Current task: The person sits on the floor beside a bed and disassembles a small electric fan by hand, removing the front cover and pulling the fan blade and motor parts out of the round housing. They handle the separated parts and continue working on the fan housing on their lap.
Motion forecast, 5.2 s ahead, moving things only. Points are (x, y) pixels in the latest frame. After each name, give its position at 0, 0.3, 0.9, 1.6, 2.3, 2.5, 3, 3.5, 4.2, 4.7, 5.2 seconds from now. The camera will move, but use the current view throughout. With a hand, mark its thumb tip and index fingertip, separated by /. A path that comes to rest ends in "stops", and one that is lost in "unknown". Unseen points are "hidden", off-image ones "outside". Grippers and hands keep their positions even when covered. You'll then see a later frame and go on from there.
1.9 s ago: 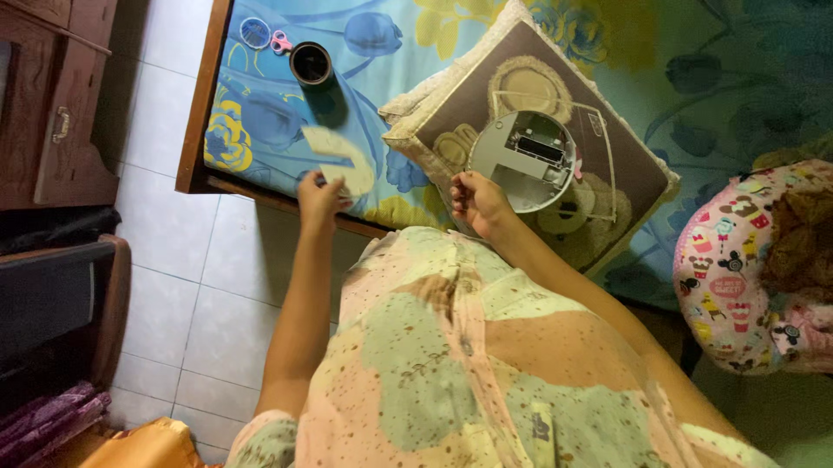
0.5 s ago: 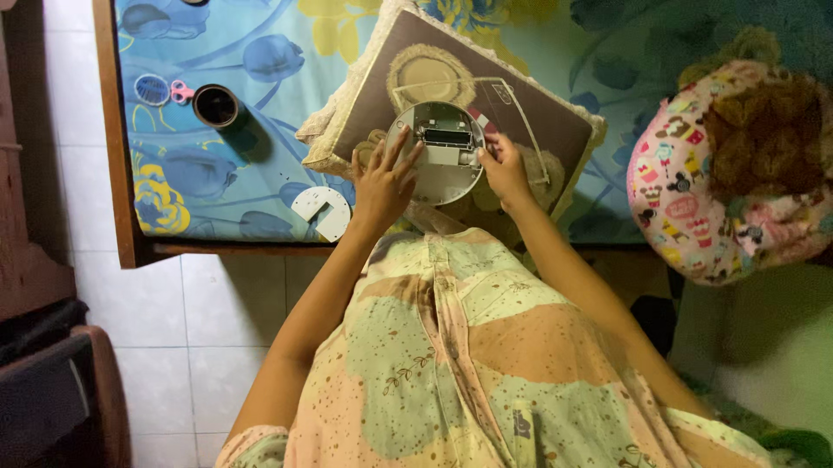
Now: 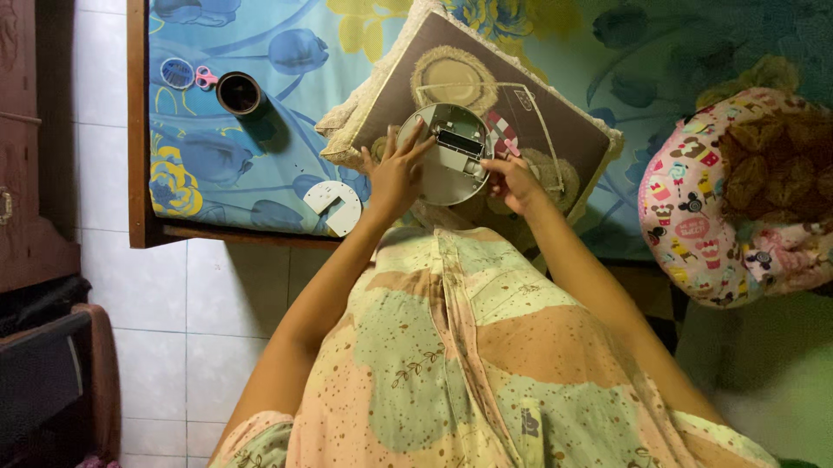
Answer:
small white fan with round base: (444, 153) (440, 151) (417, 147) (414, 145) (433, 138) (434, 133) (434, 123) (433, 114) (443, 111) (443, 115) (439, 126)
black cylindrical battery: (458, 142) (452, 144) (429, 134) (425, 130) (447, 123) (447, 117) (449, 108) (448, 97) (459, 97) (463, 99) (482, 95)
left hand: (422, 171)/(432, 139) (461, 156)/(437, 150) (447, 144)/(412, 145) (432, 140)/(406, 138) (404, 140)/(394, 132) (405, 134)/(395, 128) (405, 123)/(394, 119) (403, 113)/(390, 111) (411, 111)/(397, 109) (411, 116)/(398, 115) (408, 125)/(394, 123)
right hand: (484, 163)/(489, 165) (473, 172)/(480, 175) (450, 163)/(459, 174) (449, 161)/(454, 163) (474, 141)/(475, 118) (467, 133)/(471, 112) (465, 124)/(472, 107) (466, 112)/(470, 93) (481, 98)/(482, 100) (486, 101)/(485, 108) (504, 90)/(495, 114)

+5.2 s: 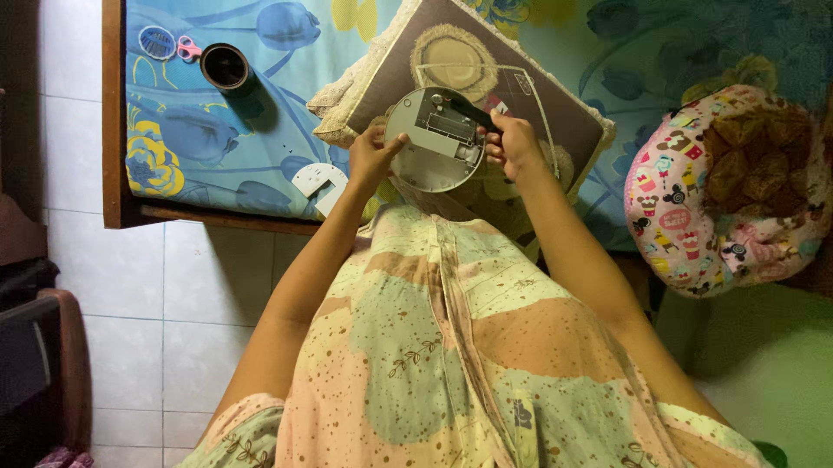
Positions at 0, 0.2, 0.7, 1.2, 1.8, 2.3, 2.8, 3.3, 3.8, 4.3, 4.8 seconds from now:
small white fan with round base: (435, 139) (433, 142) (430, 146) (432, 152) (434, 130) (415, 114) stops
black cylindrical battery: (474, 113) (471, 115) (464, 120) (467, 130) (481, 130) (463, 137) (461, 126) (447, 122) (431, 113) stops
thin small screwdriver: hidden hidden hidden hidden hidden hidden hidden (484, 134) (469, 114) (438, 115) (406, 116)
small white plastic piece: hidden hidden hidden hidden hidden hidden (410, 128) (398, 121) (386, 125) (399, 128) (385, 130)
left hand: (407, 137)/(393, 133) (405, 139)/(391, 135) (402, 142)/(389, 139) (393, 144)/(393, 158) (398, 146)/(388, 126) (404, 163)/(407, 163) (406, 128)/(409, 121) (396, 123)/(400, 111) (379, 127)/(382, 118) (395, 127)/(399, 117) (379, 133)/(382, 122)
right hand: (494, 110)/(485, 131) (495, 111)/(488, 131) (489, 116)/(479, 136) (491, 122)/(479, 142) (503, 131)/(486, 144) (486, 141)/(470, 152) (482, 131)/(469, 143) (463, 134)/(466, 138) (462, 130)/(459, 122) (399, 128)/(403, 132) (395, 121)/(396, 127)

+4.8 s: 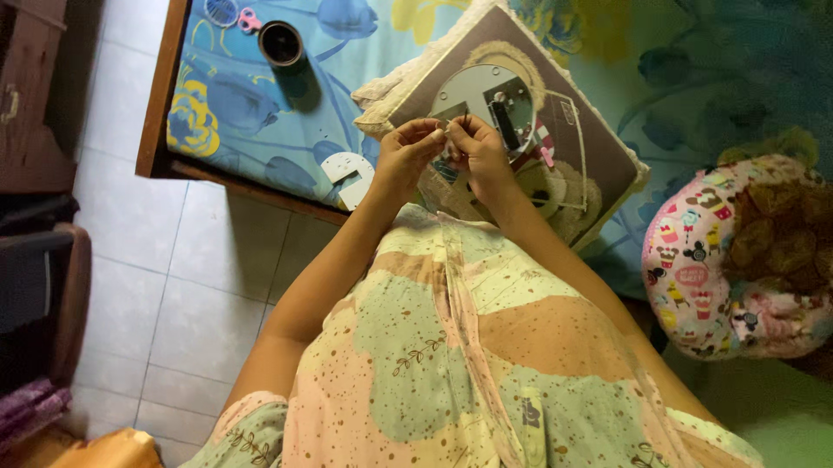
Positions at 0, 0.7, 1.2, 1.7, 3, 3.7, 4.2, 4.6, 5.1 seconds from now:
thin small screwdriver: (466, 121) (484, 155) hidden hidden (522, 126) (509, 126) (437, 134) (390, 149) (308, 106)
left hand: (435, 133)/(439, 123) (374, 119)/(374, 111) (417, 152)/(419, 136) (424, 153)/(425, 131) (479, 137)/(482, 128) (468, 137)/(471, 129) (397, 144)/(401, 141) (303, 143)/(304, 144) (252, 122)/(248, 115)
right hand: (453, 125)/(453, 131) (479, 167)/(474, 165) (475, 176)/(448, 150) (461, 157)/(444, 144) (496, 125)/(495, 132) (486, 128)/(486, 133) (422, 143)/(419, 148) (380, 157)/(378, 164) (297, 107)/(289, 108)

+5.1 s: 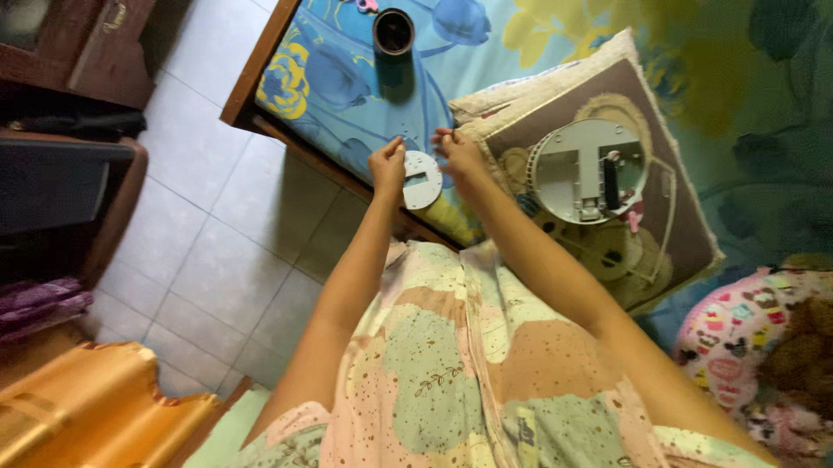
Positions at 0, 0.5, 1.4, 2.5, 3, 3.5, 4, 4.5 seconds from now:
small white fan with round base: (588, 172) (588, 172) (573, 181) stops
black cylindrical battery: (610, 183) (610, 183) (610, 183) (636, 201) (604, 193) (623, 198) (638, 204) (612, 207)
thin small screwdriver: (453, 135) (522, 179) hidden hidden hidden hidden hidden hidden
left hand: (400, 138)/(396, 130) (366, 152)/(375, 168) (571, 227)/(572, 205) (571, 235)/(575, 204) (565, 236)/(570, 205) (583, 230)/(606, 194) (567, 230)/(578, 194) (568, 231)/(576, 194)
right hand: (443, 135)/(434, 132) (513, 179)/(497, 178) (641, 239)/(651, 234) (679, 228)/(662, 236) (631, 229)/(639, 233) (652, 230)/(641, 239) (683, 235)/(661, 239) (643, 240)/(643, 247)

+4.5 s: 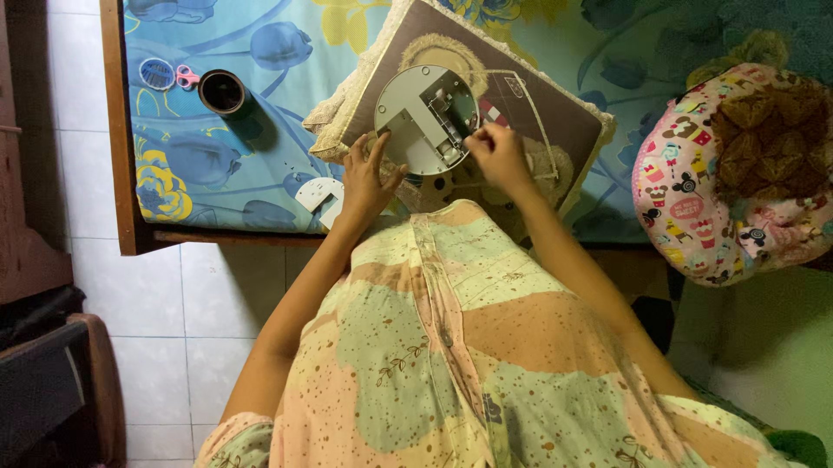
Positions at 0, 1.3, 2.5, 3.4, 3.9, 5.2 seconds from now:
small white fan with round base: (427, 120) (428, 122) (429, 135) (427, 139) (422, 140) (450, 83)
black cylindrical battery: (458, 122) (450, 122) (440, 138) (435, 133) (435, 137) (467, 91)
left hand: (405, 169)/(387, 132) (404, 155)/(395, 127) (436, 117)/(427, 114) (449, 151)/(436, 113) (410, 137)/(361, 93) (399, 105)/(378, 56)
right hand: (468, 138)/(475, 143) (471, 131)/(473, 116) (462, 149)/(477, 141) (450, 158)/(471, 144) (448, 151)/(469, 134) (484, 114)/(496, 101)

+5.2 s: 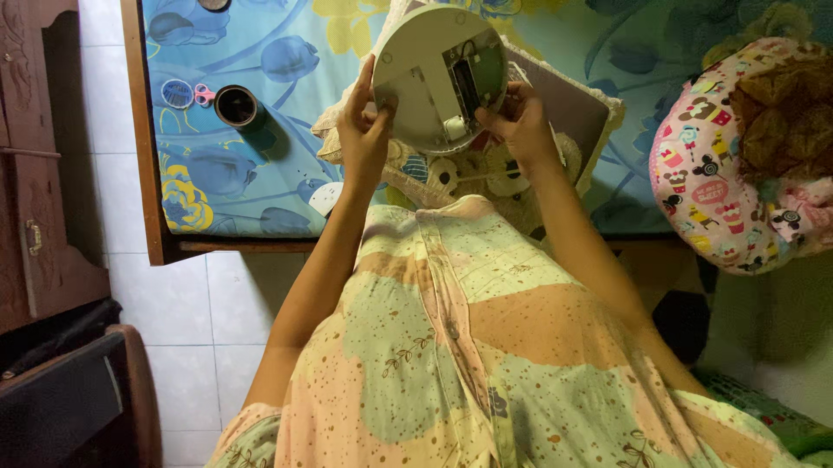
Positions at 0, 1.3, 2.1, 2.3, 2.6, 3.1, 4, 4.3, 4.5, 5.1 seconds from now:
small white fan with round base: (440, 81) (438, 89) (435, 87) (435, 88) (430, 70) (442, 67) (452, 90) (453, 93) (454, 94) (453, 100)
black cylindrical battery: (466, 88) (467, 85) (461, 84) (460, 89) (453, 76) (464, 60) (477, 97) (476, 99) (478, 103) (476, 111)
left hand: (392, 106)/(369, 59) (388, 98)/(398, 100) (389, 111)/(379, 95) (392, 115)/(378, 88) (382, 86)/(375, 81) (396, 96)/(390, 87) (418, 129)/(403, 91) stops
right hand: (479, 110)/(491, 96) (486, 103)/(496, 92) (471, 108)/(474, 100) (471, 114)/(475, 96) (457, 106)/(478, 95) (477, 83)/(491, 86) (478, 68)/(491, 60) (497, 57)/(496, 60) (485, 61)/(487, 60) (483, 72)/(486, 72)

